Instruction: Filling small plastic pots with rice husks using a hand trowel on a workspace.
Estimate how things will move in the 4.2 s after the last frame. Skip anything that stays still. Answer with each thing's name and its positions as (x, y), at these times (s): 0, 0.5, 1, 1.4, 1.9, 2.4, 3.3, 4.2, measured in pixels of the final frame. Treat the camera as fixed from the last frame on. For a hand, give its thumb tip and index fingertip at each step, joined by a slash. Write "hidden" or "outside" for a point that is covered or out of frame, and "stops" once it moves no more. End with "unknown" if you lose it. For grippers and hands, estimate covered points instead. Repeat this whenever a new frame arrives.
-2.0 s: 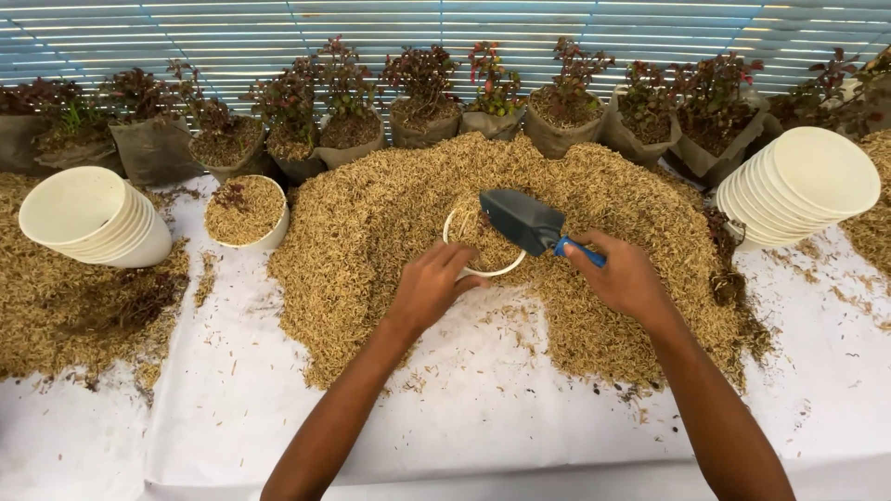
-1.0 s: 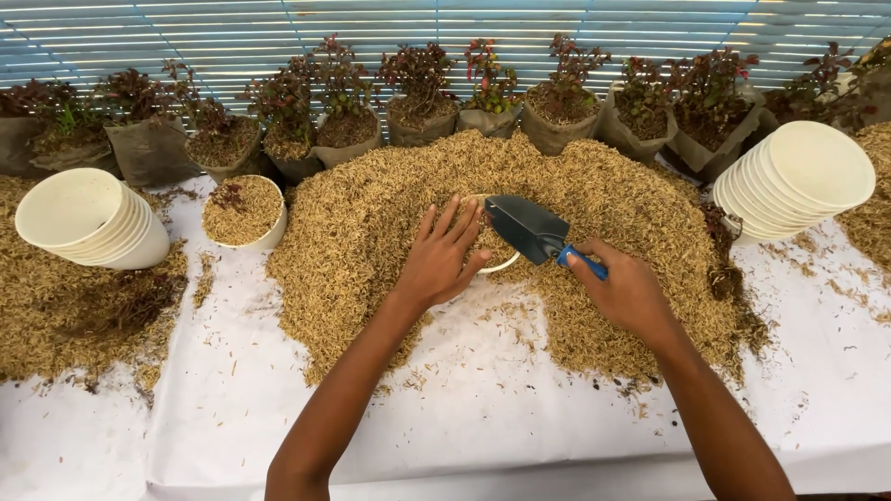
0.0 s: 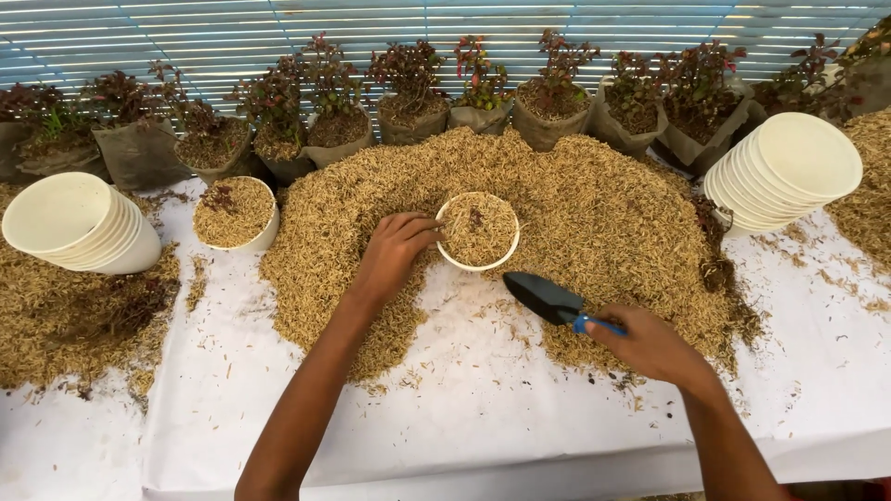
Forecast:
hand trowel with blue handle: (557, 305) (540, 250) (541, 239) (563, 221) (548, 185) (517, 206) (532, 220) (529, 218)
left hand: (435, 246)/(442, 238) (456, 264)/(452, 256) (479, 274)/(477, 257) (457, 261)/(454, 254) (474, 267)/(456, 215) (476, 271)/(462, 218) (490, 278)/(475, 207) (485, 284)/(472, 201)
right hand: (589, 326)/(591, 330) (545, 271)/(557, 270) (542, 259)/(551, 250) (575, 250)/(586, 241) (566, 223)/(576, 210) (548, 232)/(553, 229) (554, 251)/(562, 247) (556, 245)/(561, 244)

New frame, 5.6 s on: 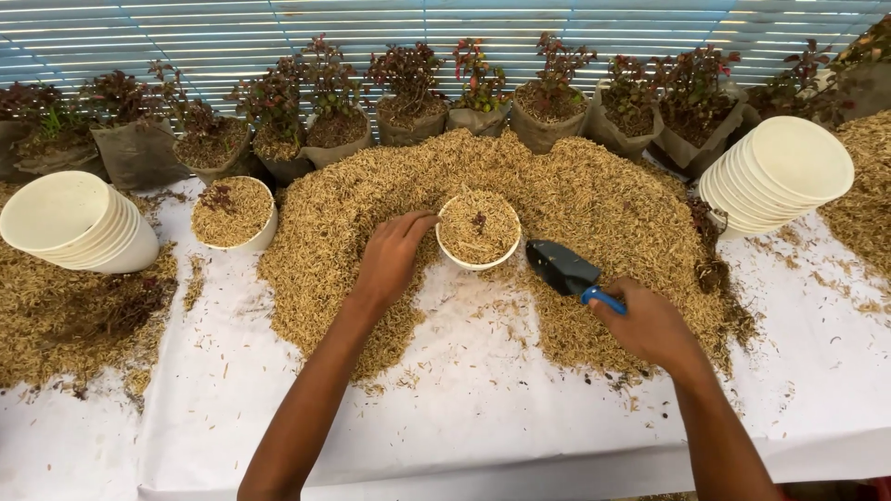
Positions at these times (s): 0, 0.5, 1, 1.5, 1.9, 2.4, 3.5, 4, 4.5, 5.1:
hand trowel with blue handle: (574, 276) (540, 229) (544, 225) (558, 221) (542, 217) (524, 221) (517, 216) (533, 235) (540, 248) (529, 286)
left hand: (417, 237)/(439, 220) (443, 252)/(440, 245) (474, 268)/(463, 263) (500, 265)/(483, 264) (468, 267)/(459, 227) (470, 264)/(462, 228) (454, 249)/(455, 241) (452, 255)/(460, 229) (485, 269)/(478, 232) (437, 246)/(432, 222)
right hand: (592, 309)/(602, 305) (544, 258)/(555, 247) (554, 258)/(565, 248) (570, 265)/(581, 247) (562, 255)/(565, 233) (543, 264)/(542, 237) (548, 252)/(539, 230) (549, 280)/(544, 254) (566, 295)/(558, 268) (560, 327)/(551, 292)

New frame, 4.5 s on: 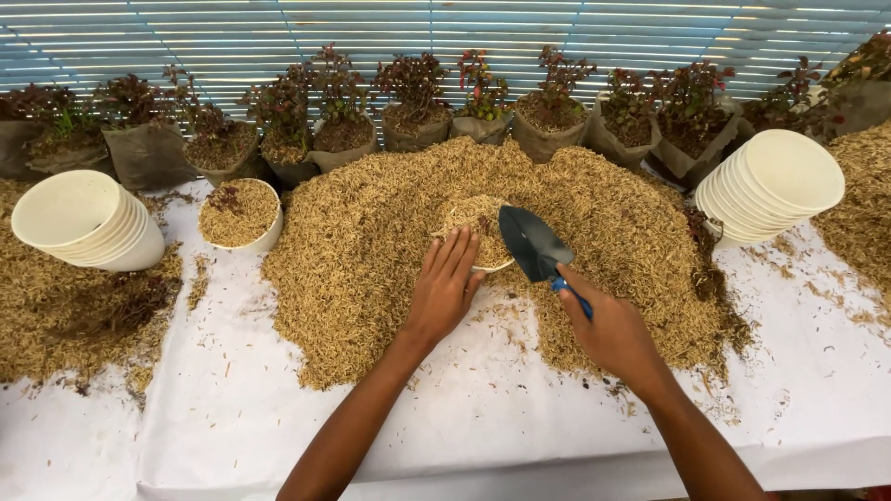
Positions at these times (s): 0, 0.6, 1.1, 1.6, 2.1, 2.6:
hand trowel with blue handle: (540, 253) (529, 290) stops
left hand: (486, 273)/(479, 237) (439, 251)/(434, 228) (426, 247)/(427, 235) (392, 244)/(393, 233) (418, 236)/(418, 233) (464, 247)/(455, 210)
right hand: (565, 299)/(558, 273) (559, 331)/(551, 297) stops

